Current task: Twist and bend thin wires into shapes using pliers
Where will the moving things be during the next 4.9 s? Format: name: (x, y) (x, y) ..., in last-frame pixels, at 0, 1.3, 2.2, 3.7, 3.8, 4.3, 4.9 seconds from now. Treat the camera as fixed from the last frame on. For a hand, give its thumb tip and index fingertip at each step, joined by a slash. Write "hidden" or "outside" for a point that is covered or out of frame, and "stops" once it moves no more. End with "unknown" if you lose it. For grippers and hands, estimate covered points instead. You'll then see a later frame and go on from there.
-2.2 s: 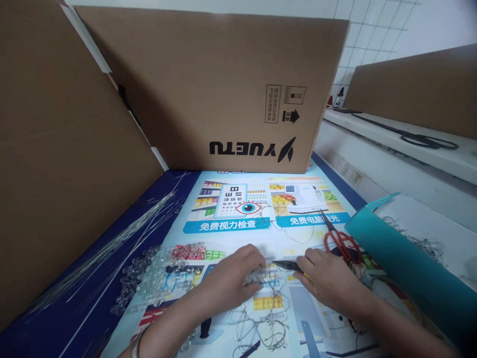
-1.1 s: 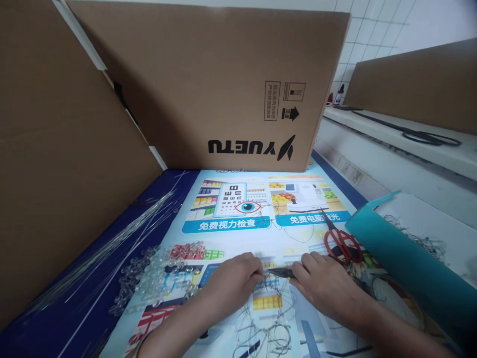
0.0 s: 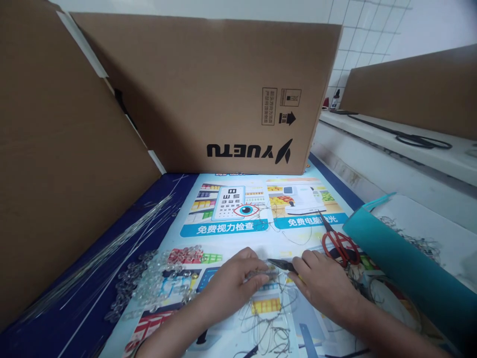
yellow-handled needle-nose pliers: (289, 266) (297, 254) stops
left hand: (265, 275)/(273, 276) (268, 278)/(263, 291) (259, 284)/(271, 288) (261, 288)/(261, 292) (261, 287)/(261, 291) (261, 285)/(265, 290) (257, 286)/(267, 290)
right hand: (293, 272)/(298, 271) (277, 274)/(271, 280) (278, 275)/(280, 280) (280, 274)/(281, 279) (280, 275)/(281, 279) (280, 269)/(281, 275) (276, 272)/(273, 277)

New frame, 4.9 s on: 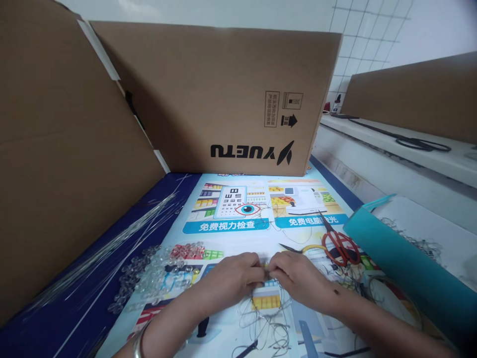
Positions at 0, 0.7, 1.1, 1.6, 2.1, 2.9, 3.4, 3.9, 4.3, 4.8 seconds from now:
left hand: (257, 282)/(267, 286) (257, 282)/(268, 285) (254, 278)/(269, 283) (255, 280)/(268, 282) (258, 269)/(267, 273) (256, 269)/(266, 273) (254, 269)/(266, 271) (258, 274)/(268, 281) (267, 276)/(270, 282) (257, 281)/(265, 284)
right hand: (276, 269)/(273, 273) (275, 279)/(276, 287) (276, 284)/(274, 289) (278, 284)/(276, 293) (278, 284)/(276, 294) (280, 289)/(276, 300) (279, 286)/(273, 290) (277, 278)/(273, 279) (275, 274)/(270, 273) (274, 273)/(270, 279)

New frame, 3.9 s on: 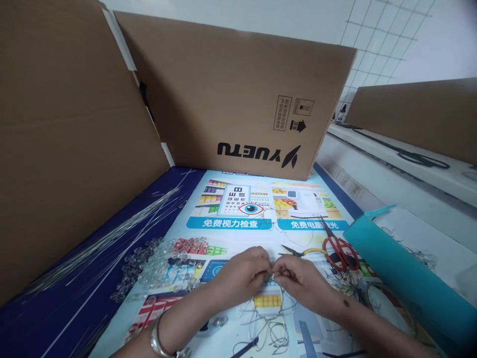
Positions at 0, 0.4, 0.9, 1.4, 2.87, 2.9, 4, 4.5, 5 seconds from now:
looped thin wire piece: (268, 291) (268, 289) (268, 289) (267, 290) (267, 277) (266, 276) (266, 276) (266, 276) (266, 272)
left hand: (262, 272)/(271, 280) (271, 275)/(274, 281) (261, 280)/(269, 283) (263, 278)/(271, 281) (258, 268)/(264, 270) (257, 267)/(264, 270) (256, 266)/(263, 270) (257, 266)/(263, 268) (255, 262)/(263, 264)
right hand: (281, 278)/(277, 279) (279, 274)/(274, 273) (278, 273)/(274, 278) (278, 275)/(274, 283) (281, 266)/(273, 272) (280, 265)/(272, 271) (280, 264)/(272, 269) (282, 262)/(275, 272) (283, 258)/(274, 264)

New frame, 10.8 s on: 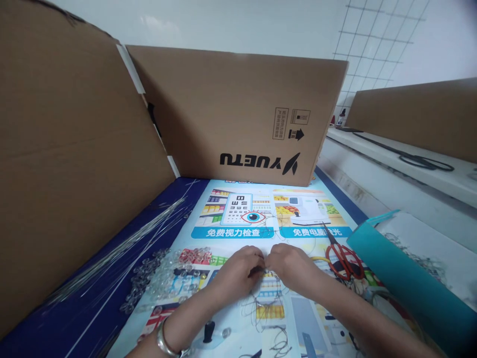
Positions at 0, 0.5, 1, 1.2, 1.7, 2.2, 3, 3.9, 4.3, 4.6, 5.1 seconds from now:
yellow-handled needle-nose pliers: hidden hidden hidden (300, 264) (300, 266) (292, 275) (282, 269) stops
left hand: (258, 270)/(266, 274) (254, 272)/(267, 273) (256, 273)/(276, 273) (256, 273)/(275, 275) (260, 271)/(275, 270) (261, 271)/(278, 267) stops
right hand: (280, 266)/(276, 273) (276, 261)/(273, 265) (280, 257)/(276, 258) (299, 259)/(297, 255) (311, 276)/(303, 266) (295, 279)/(300, 278) (285, 274)/(290, 271) (284, 272)/(289, 269) stops

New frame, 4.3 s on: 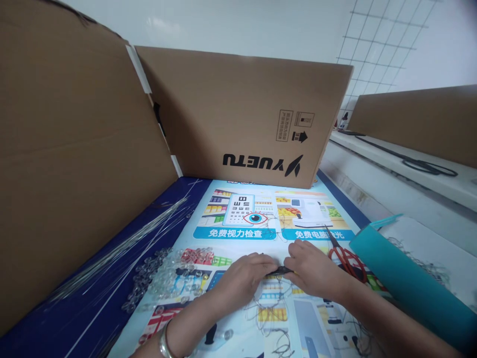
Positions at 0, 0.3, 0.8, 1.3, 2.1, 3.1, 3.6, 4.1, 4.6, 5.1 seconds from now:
left hand: (266, 273)/(282, 270) (264, 273)/(282, 269) (265, 274)/(283, 269) (266, 274)/(283, 268) (266, 275)/(283, 269) (261, 269)/(271, 273) (261, 271)/(270, 277) (262, 272)/(271, 275) (261, 271)/(267, 273) (261, 273)/(266, 275)
right hand: (288, 274)/(293, 272) (287, 274)/(292, 272) (288, 273)/(294, 271) (288, 274)/(293, 271) (287, 276)/(291, 273) (288, 276)/(293, 275) (290, 277)/(294, 275) (290, 279)/(296, 276) (290, 280)/(295, 280) (290, 283)/(296, 283)

